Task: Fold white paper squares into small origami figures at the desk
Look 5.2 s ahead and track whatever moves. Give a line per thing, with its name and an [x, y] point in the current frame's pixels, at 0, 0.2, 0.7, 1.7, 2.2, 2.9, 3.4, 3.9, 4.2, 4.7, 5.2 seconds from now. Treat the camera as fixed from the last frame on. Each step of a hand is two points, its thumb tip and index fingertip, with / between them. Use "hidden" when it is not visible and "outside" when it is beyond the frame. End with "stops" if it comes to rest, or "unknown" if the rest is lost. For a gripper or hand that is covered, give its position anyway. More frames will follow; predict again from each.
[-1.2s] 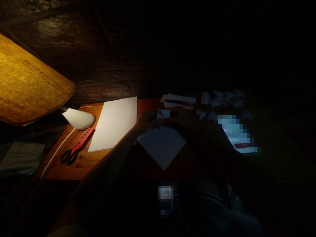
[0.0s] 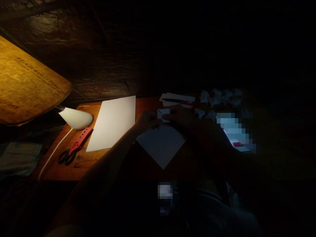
small folded white origami paper: [163, 116] [163, 116] [161, 112] [159, 122] [157, 123] [156, 124] [156, 123] [157, 124] [157, 123] stops
left hand: [165, 121]/[157, 123] [164, 119]/[157, 122] [159, 114]/[153, 118] [156, 123]/[159, 121] [157, 125]/[159, 124] [159, 125]/[159, 126] [158, 125]/[158, 126] [158, 127]/[160, 125] [159, 123]/[161, 123] [161, 119]/[163, 123] [159, 123]/[158, 124]
right hand: [160, 119]/[163, 117] [160, 120]/[163, 118] [159, 117]/[160, 116] [160, 123]/[163, 120] [162, 125]/[162, 124] stops

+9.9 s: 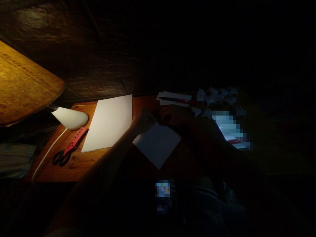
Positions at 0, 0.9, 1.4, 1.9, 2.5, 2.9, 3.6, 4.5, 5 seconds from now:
left hand: [154, 120]/[153, 122] [153, 119]/[156, 120] [147, 121]/[156, 123] [147, 121]/[155, 122] [148, 121]/[156, 124] [148, 121]/[155, 123] [157, 126]/[156, 121] stops

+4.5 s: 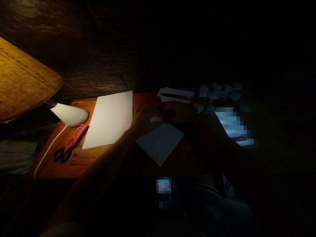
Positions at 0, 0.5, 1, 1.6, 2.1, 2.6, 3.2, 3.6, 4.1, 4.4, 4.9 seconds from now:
left hand: [162, 121]/[160, 118] [161, 123]/[159, 120] [162, 125]/[164, 123] [162, 124]/[164, 121] [161, 124]/[161, 123] [162, 124]/[161, 124] [161, 124]/[158, 124] [161, 124]/[159, 123] [161, 124]/[159, 122] stops
right hand: [163, 120]/[161, 117] [163, 116]/[163, 117] [164, 112]/[160, 112] [165, 117]/[164, 116] [166, 115]/[162, 116] [165, 114]/[161, 112] [164, 115]/[160, 111] [161, 116]/[160, 107] [165, 114]/[160, 107] stops

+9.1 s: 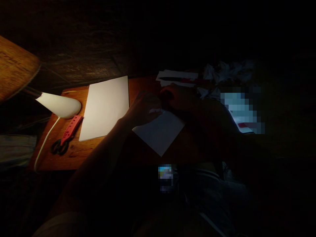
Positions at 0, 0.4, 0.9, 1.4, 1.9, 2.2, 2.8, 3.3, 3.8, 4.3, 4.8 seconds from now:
small folded white origami paper: [156, 111] [157, 110] [156, 107] [156, 104] stops
left hand: [160, 113]/[162, 110] [160, 113]/[162, 108] [160, 110]/[162, 105] [157, 107]/[161, 101] [156, 107]/[160, 101] [157, 108]/[160, 102] [157, 108]/[161, 102] [157, 108]/[161, 102] [157, 108]/[161, 101] [155, 107]/[161, 100] [149, 107]/[163, 99]

